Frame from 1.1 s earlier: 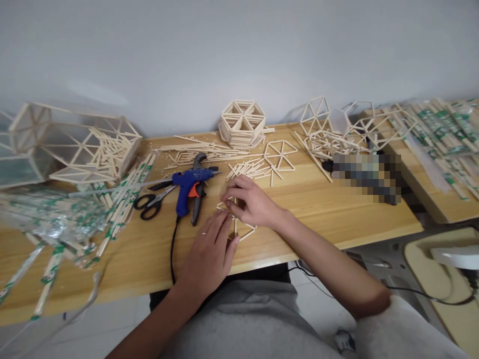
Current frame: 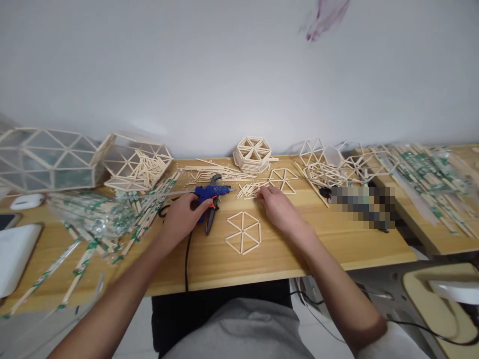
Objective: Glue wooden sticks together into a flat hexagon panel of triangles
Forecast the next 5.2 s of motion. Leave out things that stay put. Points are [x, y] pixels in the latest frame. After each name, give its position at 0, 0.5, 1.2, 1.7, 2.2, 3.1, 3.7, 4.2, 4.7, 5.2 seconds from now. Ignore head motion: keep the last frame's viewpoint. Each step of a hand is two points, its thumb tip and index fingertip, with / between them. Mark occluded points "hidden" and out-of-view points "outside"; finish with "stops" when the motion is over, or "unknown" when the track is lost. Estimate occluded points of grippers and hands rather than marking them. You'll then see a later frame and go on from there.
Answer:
blue hot glue gun: [208, 194] [197, 184] [200, 185] [201, 185] [201, 185] [203, 185] [192, 205] [200, 211] [202, 212] [197, 212]
short wooden stick: [256, 192] [228, 221] [225, 229] [224, 230] [222, 231] [223, 230] stops
left hand: [211, 200]/[201, 209] [205, 188]/[199, 188] [205, 191]/[199, 192] [205, 191]/[199, 193] [206, 191]/[198, 193] [206, 192]/[200, 193] [191, 208]/[188, 209] [198, 216]/[194, 218] [201, 217]/[193, 218] [195, 218]/[189, 218]
right hand: [263, 198]/[258, 200] [231, 216]/[228, 220] [231, 230]/[221, 233] [225, 235]/[218, 239] [226, 233]/[218, 232] [233, 237]/[220, 236] [234, 244]/[220, 235] stops

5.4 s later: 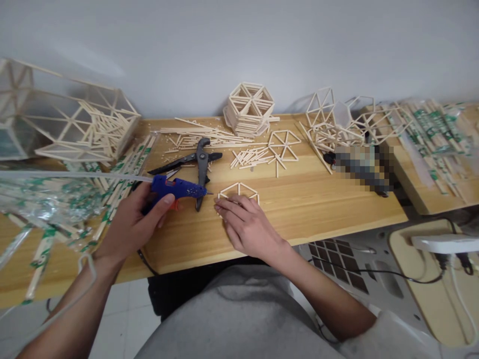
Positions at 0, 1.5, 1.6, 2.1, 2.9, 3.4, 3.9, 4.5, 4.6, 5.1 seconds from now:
blue hot glue gun: [177, 189] [179, 217] [179, 217] [174, 216] [185, 156] [190, 158] [197, 151] [196, 155] stops
left hand: [174, 196]/[169, 197] [178, 226]/[171, 228] [178, 225]/[171, 228] [173, 222]/[165, 227] [185, 162]/[183, 177] [185, 164]/[186, 173] [196, 157]/[193, 168] [207, 207]/[215, 207] [208, 208]/[217, 206] [209, 209]/[219, 206]
right hand: [226, 220]/[211, 211] [231, 206]/[218, 209] [231, 206]/[216, 205] [231, 207]/[215, 207] [236, 203]/[222, 203] [239, 198]/[226, 198] [239, 197]/[226, 197] [231, 205]/[222, 203] stops

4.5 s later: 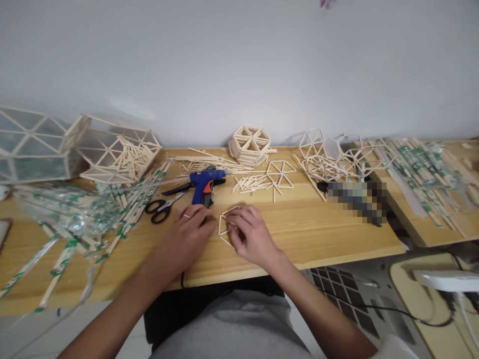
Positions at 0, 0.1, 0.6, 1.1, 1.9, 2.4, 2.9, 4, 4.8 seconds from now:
blue hot glue gun: [204, 181] [204, 181] [204, 181] [204, 181] [204, 181] [204, 181] [202, 179] [207, 231] [213, 232]
left hand: [210, 228]/[217, 227] [211, 228]/[219, 227] [212, 229]/[220, 227] [209, 229]/[219, 230] [188, 244]/[181, 263] [191, 208]/[182, 210] [203, 188]/[195, 192] [211, 239]/[206, 242] [215, 241]/[209, 243]
right hand: [231, 226]/[224, 224] [230, 227]/[224, 225] [230, 228]/[224, 225] [239, 216]/[234, 216] [251, 206]/[248, 208] stops

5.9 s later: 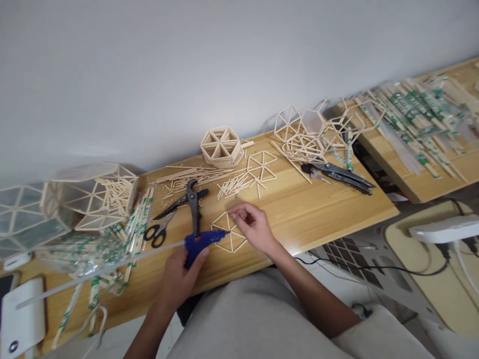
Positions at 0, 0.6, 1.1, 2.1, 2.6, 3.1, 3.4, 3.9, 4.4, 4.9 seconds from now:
blue hot glue gun: [202, 242] [200, 242] [187, 236] [181, 233] [182, 232] [181, 234] [182, 234] [184, 235] [187, 233] [182, 233]
left hand: [205, 248]/[203, 244] [204, 247]/[201, 246] [194, 241]/[192, 249] [185, 235]/[183, 248] [186, 235]/[181, 252] [185, 237]/[178, 254] [186, 237]/[178, 255] [187, 239]/[183, 249] [189, 237]/[186, 245] [187, 236]/[185, 249]
right hand: [232, 214]/[230, 214] [232, 214]/[230, 215] [243, 205]/[238, 204] [224, 214]/[222, 214] [218, 216]/[218, 218] stops

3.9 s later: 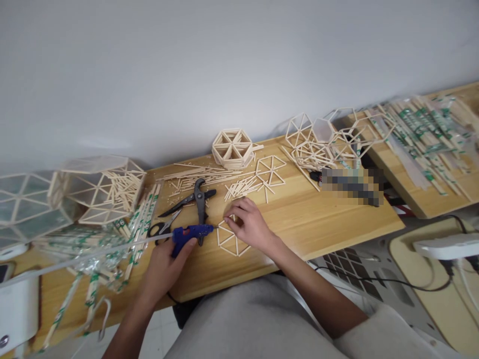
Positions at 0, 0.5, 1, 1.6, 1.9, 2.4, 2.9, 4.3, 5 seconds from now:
blue hot glue gun: [190, 234] [193, 233] [188, 232] [186, 257] [190, 257] [188, 258] [187, 259] [187, 259] [191, 256]
left hand: [193, 239]/[187, 249] [196, 237]/[191, 245] [193, 236]/[189, 249] [190, 262]/[185, 281] [193, 262]/[185, 282] [192, 263]/[182, 285] [192, 264]/[187, 279] [193, 265]/[187, 277] [194, 262]/[187, 271]

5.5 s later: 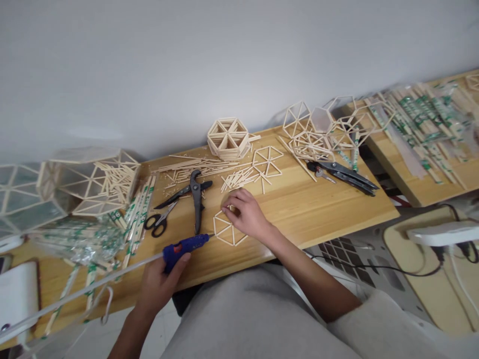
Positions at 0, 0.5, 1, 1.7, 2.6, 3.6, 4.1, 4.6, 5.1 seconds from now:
blue hot glue gun: [183, 248] [184, 250] [184, 250] [187, 252] [206, 260] [205, 260] [204, 258] [209, 256] [223, 244]
left hand: [188, 253]/[183, 262] [188, 255]/[184, 260] [188, 255]/[183, 263] [192, 258]/[190, 255] [207, 266]/[206, 264] [206, 265]/[203, 261] [205, 263]/[203, 258] [210, 261]/[207, 257] [225, 248]/[222, 254]
right hand: [223, 207]/[223, 210] [223, 207]/[223, 210] [223, 207]/[223, 210] [226, 203]/[224, 208] [226, 203]/[225, 207] [227, 203]/[224, 208] [226, 203]/[224, 208] [240, 193]/[234, 192] [250, 194]/[244, 194]

